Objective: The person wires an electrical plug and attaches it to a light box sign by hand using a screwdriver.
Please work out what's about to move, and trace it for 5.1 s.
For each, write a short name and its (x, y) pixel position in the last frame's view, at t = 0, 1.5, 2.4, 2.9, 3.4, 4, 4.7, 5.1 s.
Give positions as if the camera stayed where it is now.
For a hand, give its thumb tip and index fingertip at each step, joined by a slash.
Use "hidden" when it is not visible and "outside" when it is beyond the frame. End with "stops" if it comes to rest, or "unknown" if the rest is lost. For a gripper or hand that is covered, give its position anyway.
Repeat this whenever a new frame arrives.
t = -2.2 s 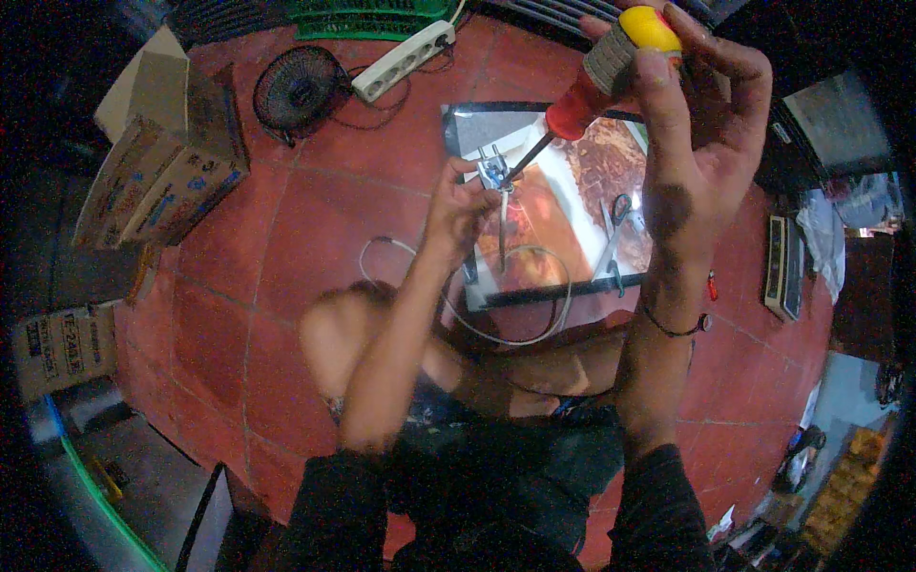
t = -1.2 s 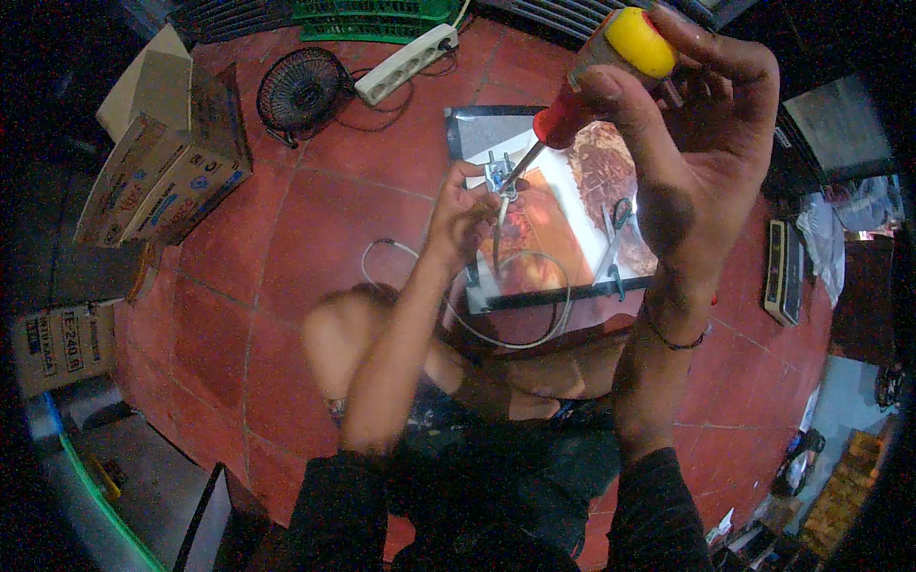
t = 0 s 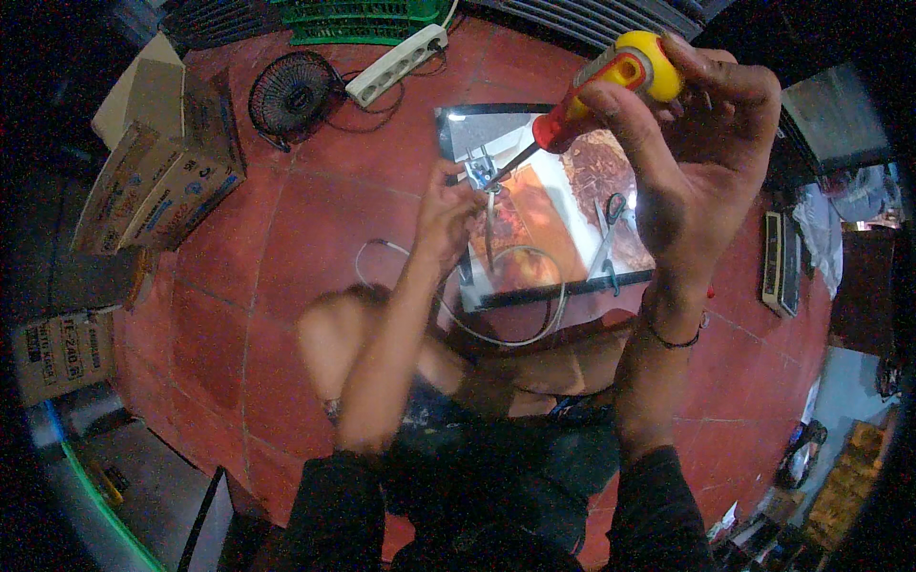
red and yellow screwdriver: (575, 112) (573, 120) (637, 123) (631, 124) (601, 123) (590, 122) (584, 127) (576, 121)
left hand: (475, 189)/(466, 167) (482, 197)/(464, 168) (464, 172)/(468, 157) stops
right hand: (599, 96)/(682, 60) (589, 104)/(671, 66) (683, 113)/(765, 95) (676, 114)/(758, 93) (676, 113)/(735, 85) (668, 114)/(712, 80) (654, 114)/(703, 81) (645, 113)/(686, 76)

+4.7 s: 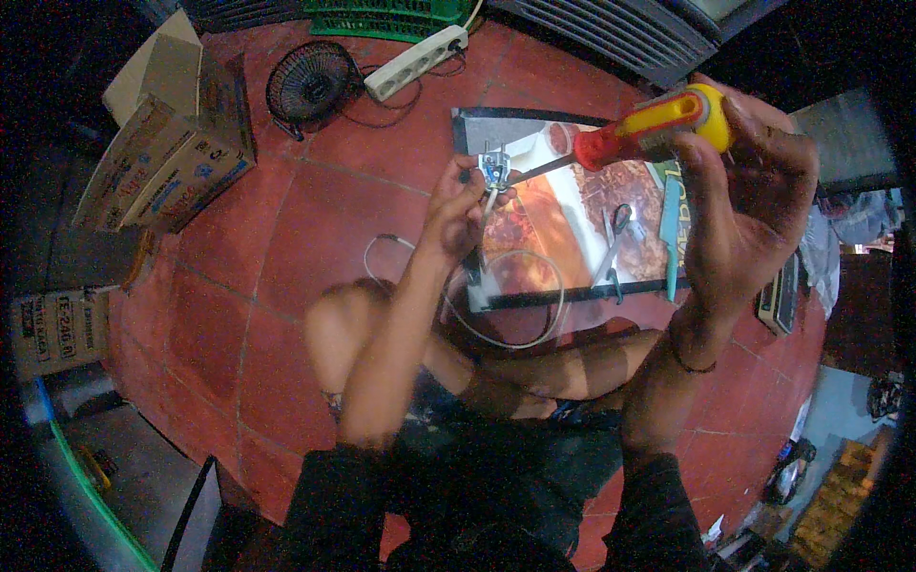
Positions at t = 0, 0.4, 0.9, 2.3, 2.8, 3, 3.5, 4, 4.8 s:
red and yellow screwdriver: (618, 140) (612, 133) (609, 131) (608, 123) (614, 130) (613, 123) (605, 133) stops
right hand: (683, 134)/(730, 108) (677, 132)/(716, 102) (679, 118)/(711, 90) (676, 103)/(715, 84) (681, 111)/(706, 81) (679, 111)/(713, 82) (641, 122)/(690, 85) (674, 120)/(704, 96) (670, 123)/(700, 98)

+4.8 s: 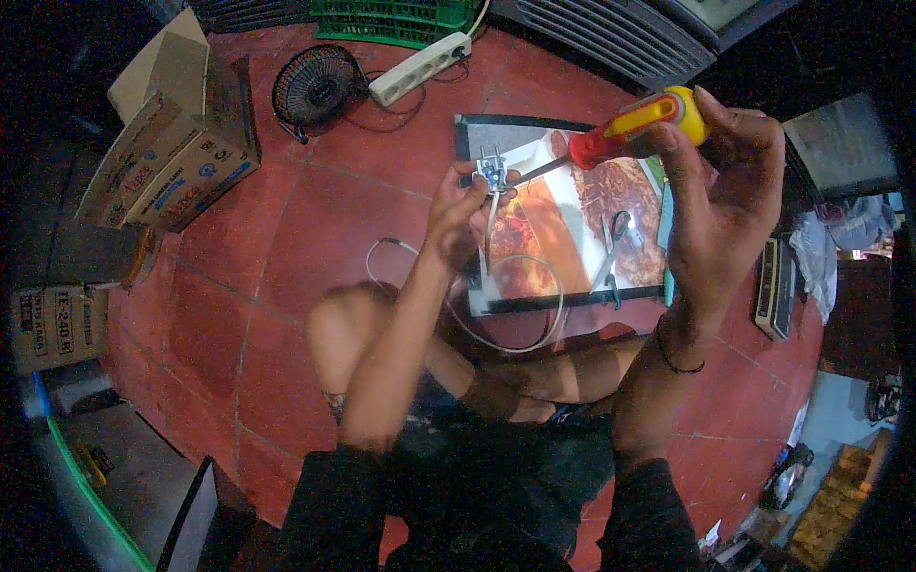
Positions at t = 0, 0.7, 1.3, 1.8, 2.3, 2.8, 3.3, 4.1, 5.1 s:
red and yellow screwdriver: (610, 139) (615, 144) (602, 92) (594, 91) (598, 98) (597, 92) (633, 111) (582, 213) (547, 174)
left hand: (486, 180)/(481, 166) (481, 174)/(477, 162) (479, 173)/(486, 175) (478, 175)/(483, 177) (479, 177)/(480, 177) (481, 177)/(482, 175) (474, 172)/(481, 164) (476, 167)/(481, 147) (456, 166)/(466, 153)
right hand: (668, 130)/(697, 106) (673, 132)/(704, 111) (669, 53)/(676, 36) (651, 44)/(659, 30) (648, 44)/(668, 44) (645, 45)/(666, 41) (705, 89)/(718, 83) (611, 194)/(617, 193) (526, 234)/(522, 226)

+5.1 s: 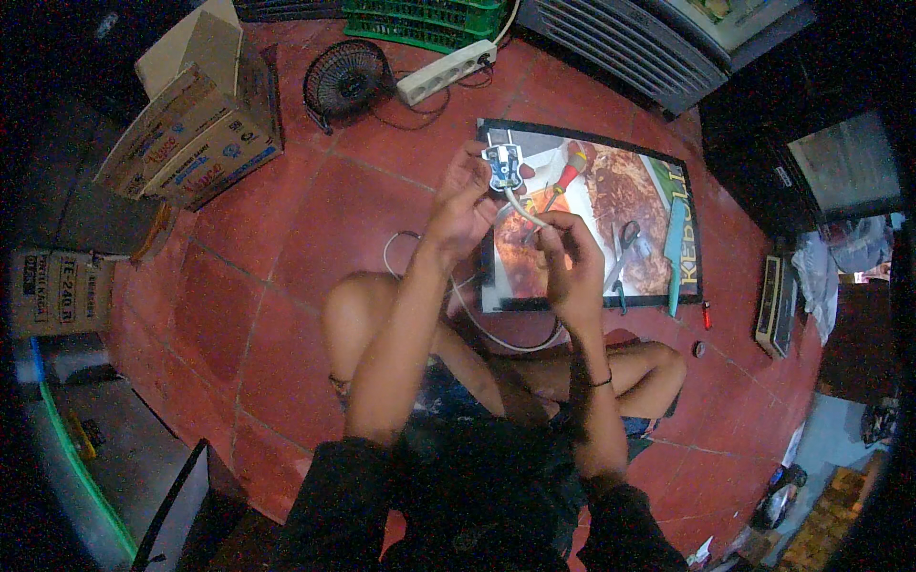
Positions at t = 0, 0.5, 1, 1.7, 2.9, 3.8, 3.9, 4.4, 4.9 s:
white electrical plug with cord: (502, 164) (505, 167) (508, 169) (517, 176) (517, 177) (478, 156) (476, 158) (462, 160) (454, 153)
left hand: (483, 162)/(493, 151) (488, 161)/(490, 152) (493, 164)/(489, 152) (515, 185)/(498, 166) (501, 167)/(500, 160) (449, 150)/(473, 142) (453, 150)/(477, 143) (442, 148)/(461, 148) (441, 159)/(465, 146)
right hand: (545, 230)/(540, 224) (521, 227)/(523, 220) (522, 226)/(524, 222) (520, 220)/(525, 187) (547, 224)/(540, 220) (624, 295)/(623, 294) (620, 295)/(619, 294) (619, 292)/(617, 287) (644, 271)/(647, 265)

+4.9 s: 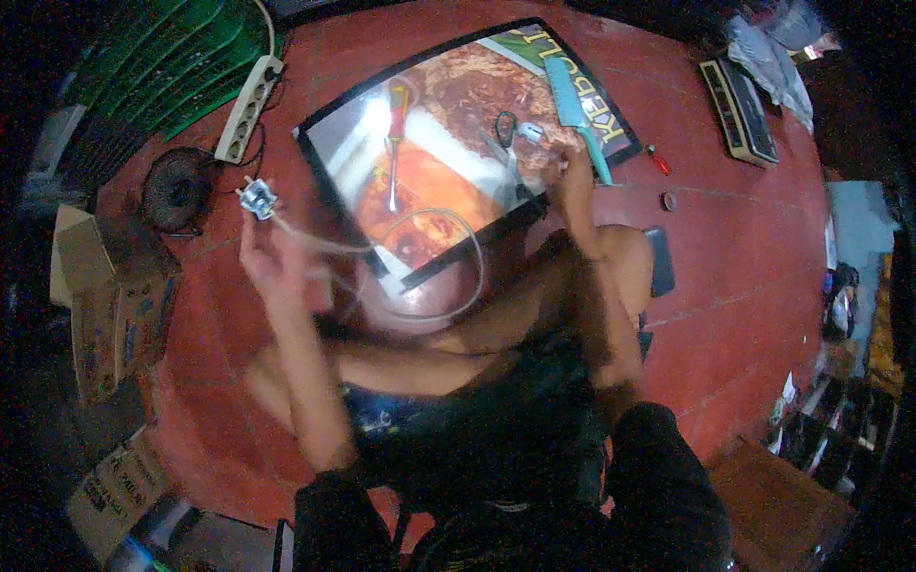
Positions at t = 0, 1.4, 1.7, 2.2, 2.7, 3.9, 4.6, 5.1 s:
white electrical plug with cord: (258, 199) (311, 190) (313, 192) (313, 195) (312, 200) (314, 202) (314, 211) (313, 217)
white plug cover: (531, 133) (299, 194) (306, 196) (310, 196) (309, 201) (311, 203) (311, 216) (308, 224)
left hand: (250, 213)/(262, 185) (296, 193)/(301, 178) (302, 197)/(302, 177) (313, 206)/(304, 179) (313, 215)/(309, 177) (306, 227)/(311, 175) (300, 240)/(315, 182) (305, 245)/(316, 188)
right hand: (552, 156)/(553, 148) (325, 211)/(309, 154) (328, 212)/(316, 161) (327, 215)/(334, 166) (333, 218)/(337, 166) (335, 219)/(341, 172) (343, 226)/(334, 188) (341, 233)/(335, 192)

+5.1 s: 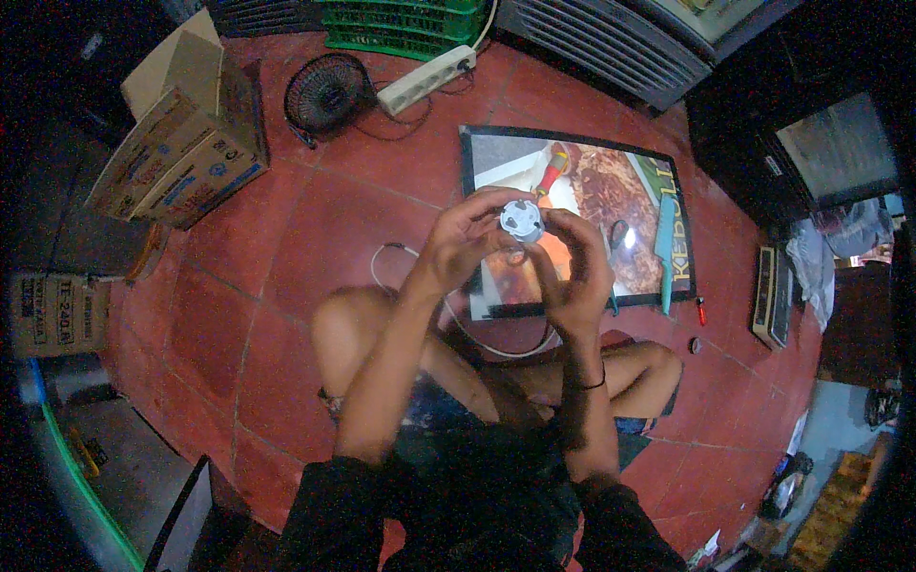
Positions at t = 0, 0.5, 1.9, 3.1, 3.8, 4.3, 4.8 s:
white electrical plug with cord: (520, 219) (522, 205) (465, 202) (435, 182) (450, 200) (461, 202) (465, 199)
white plug cover: (527, 223) (529, 210) (471, 206) (436, 187) (451, 202) (463, 205) (467, 201)
left hand: (512, 236)/(525, 198) (522, 230)/(526, 183) (463, 191)/(480, 185) (409, 158)/(442, 165) (427, 166)/(475, 180) (444, 171)/(476, 182) (445, 167)/(482, 186)
right hand: (531, 246)/(556, 215) (528, 234)/(542, 207) (484, 218)/(461, 234) (506, 233)/(514, 235) (519, 212)/(516, 199) (490, 214)/(486, 194) (494, 207)/(496, 186)

